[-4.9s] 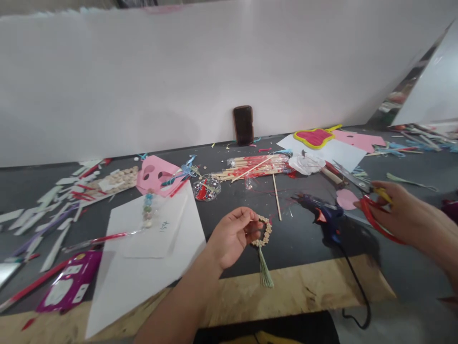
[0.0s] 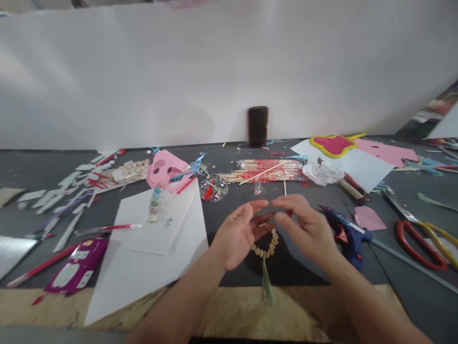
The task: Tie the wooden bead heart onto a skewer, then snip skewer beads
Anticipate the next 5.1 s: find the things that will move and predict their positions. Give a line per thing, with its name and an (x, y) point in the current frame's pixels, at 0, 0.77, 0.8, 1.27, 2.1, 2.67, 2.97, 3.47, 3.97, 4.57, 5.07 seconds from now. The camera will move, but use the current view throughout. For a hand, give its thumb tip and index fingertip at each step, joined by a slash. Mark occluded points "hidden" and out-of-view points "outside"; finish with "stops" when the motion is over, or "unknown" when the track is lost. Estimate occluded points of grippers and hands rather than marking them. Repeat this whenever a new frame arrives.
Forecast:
thin red thread: (269, 211) (266, 214) (266, 213) (265, 199) (282, 178) (284, 221) (284, 216) (286, 218) (282, 222) (272, 240) (263, 236)
left hand: (254, 204)/(265, 204) (253, 210)/(256, 212) (252, 209)/(254, 212) (238, 202)/(240, 202) (245, 210)/(249, 212) (261, 220)/(261, 201) (256, 232)/(256, 221) (256, 232)/(256, 226) stops
right hand: (278, 211)/(273, 204) (280, 217)/(275, 219) (281, 215)/(277, 218) (314, 190)/(309, 183) (338, 159)/(326, 143) (301, 217)/(299, 223) (296, 213)/(294, 216) (295, 216)/(293, 219) (290, 219)/(287, 223) (280, 243)/(280, 250) (269, 237)/(271, 244)

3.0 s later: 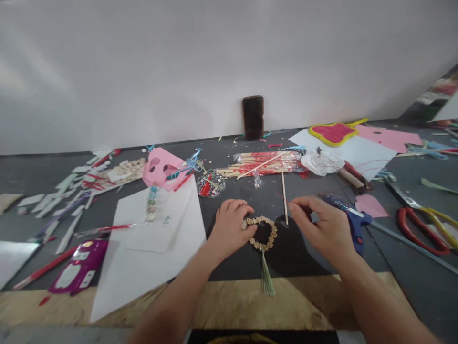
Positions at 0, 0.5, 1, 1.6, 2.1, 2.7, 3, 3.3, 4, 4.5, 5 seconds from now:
thin red thread: (281, 209) (283, 211) (279, 215) (270, 233) (261, 230) (260, 232) (271, 217) (272, 212) (258, 227) (256, 222) (256, 224)
left hand: (254, 226)/(254, 215) (254, 226)/(254, 220) (254, 224)/(255, 220) (253, 222)/(254, 219) (253, 223)/(254, 220) (254, 222)/(254, 219) (254, 222)/(255, 221) (255, 224)/(257, 222) (256, 223)/(257, 217) (247, 212)/(255, 214) (252, 212)/(255, 216)
right hand: (293, 205)/(291, 209) (292, 209)/(290, 212) (287, 212)/(285, 216) (278, 236)/(279, 243) (266, 231)/(269, 238) (266, 235)/(267, 242) (279, 215)/(279, 219) (283, 207)/(283, 211) (266, 232)/(266, 239) (261, 224)/(264, 231) (259, 226)/(261, 229)

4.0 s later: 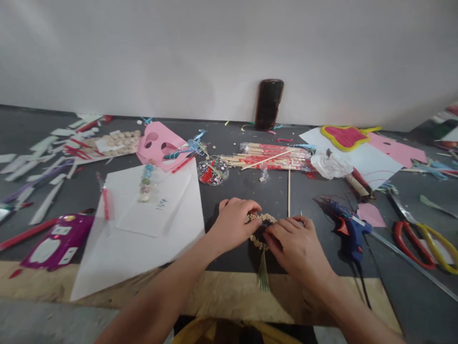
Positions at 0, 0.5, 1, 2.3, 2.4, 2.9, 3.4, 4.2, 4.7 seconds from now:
thin red thread: (263, 224) (260, 218) (259, 220) (258, 227) (256, 227) (254, 227) (253, 224) (248, 221) (243, 218)
left hand: (261, 219)/(261, 212) (252, 206)/(260, 209) (258, 207)/(259, 211) (246, 206)/(246, 210) (246, 206)/(246, 210) (238, 206)/(242, 208) (240, 210)/(242, 212) (235, 211)/(235, 216) (227, 211)/(229, 215)
right hand: (271, 230)/(269, 236) (266, 221)/(267, 228) (263, 222)/(264, 225) (276, 240)/(276, 247) (269, 246)/(269, 254) (260, 247)/(257, 250) (259, 248)/(253, 243) (264, 238)/(259, 236) (263, 228)/(257, 224)

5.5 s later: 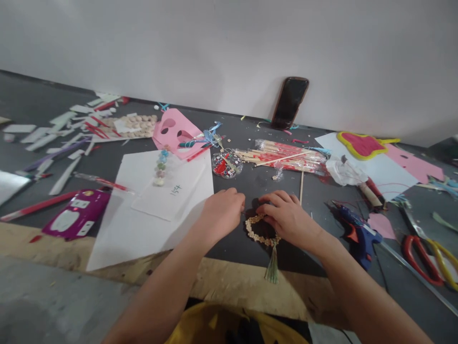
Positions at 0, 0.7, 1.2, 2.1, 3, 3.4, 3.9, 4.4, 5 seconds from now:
thin red thread: (250, 208) (264, 219) (270, 226) (273, 202) (279, 190) (280, 192) (280, 199) stops
left hand: (239, 205)/(240, 210) (247, 203)/(247, 210) (260, 201)/(262, 206) (269, 198)/(269, 202) (280, 195)/(278, 194) (280, 200)/(279, 199) (282, 199)/(277, 198) (283, 200)/(278, 198) (281, 203)/(275, 200)
right hand: (266, 216)/(258, 214) (282, 235)/(286, 233) (285, 252)/(285, 257) (284, 201)/(279, 203) (290, 188)/(280, 190) (288, 189)/(280, 191) (288, 198)/(285, 198) (286, 202)/(281, 205) (285, 201)/(278, 195)

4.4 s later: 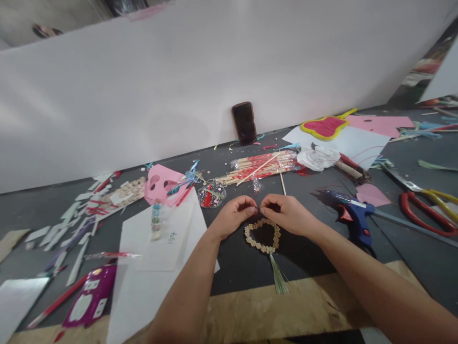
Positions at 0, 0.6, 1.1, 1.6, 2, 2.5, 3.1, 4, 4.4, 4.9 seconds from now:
left hand: (259, 209)/(257, 208) (259, 212)/(255, 210) (258, 214)/(254, 212) (259, 219)/(256, 207) (257, 222)/(259, 209) (252, 223)/(259, 213) (258, 211)/(257, 211) (257, 208)/(257, 208) stops
right hand: (265, 209)/(263, 213) (263, 209)/(258, 205) (258, 213)/(258, 216) (258, 209)/(258, 214) (257, 205)/(258, 210) (257, 202)/(257, 206) (264, 209)/(262, 209) (255, 220)/(259, 222) (263, 212)/(261, 216) (261, 210)/(259, 214)

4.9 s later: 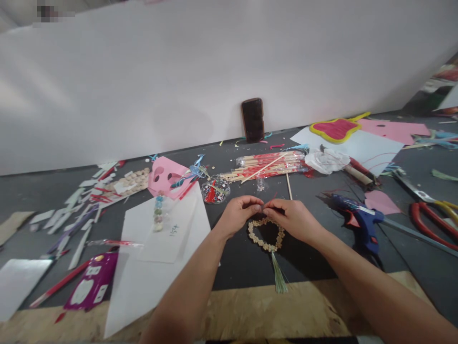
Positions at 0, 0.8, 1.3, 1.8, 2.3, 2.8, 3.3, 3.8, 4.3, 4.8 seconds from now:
left hand: (263, 206)/(264, 204) (265, 206)/(265, 203) (271, 204)/(266, 204) (268, 207)/(264, 209) (268, 206)/(261, 205) (268, 209)/(262, 205) (261, 205)/(266, 203) (261, 205)/(264, 204) (252, 208)/(255, 210) (246, 206)/(250, 210)
right hand: (266, 209)/(264, 214) (268, 205)/(267, 209) (268, 208)/(272, 213) (270, 198)/(264, 195) (269, 207)/(267, 210) (272, 204)/(264, 204) (272, 209)/(268, 212) (272, 208)/(270, 211) (283, 220)/(282, 224) (287, 227)/(287, 233)

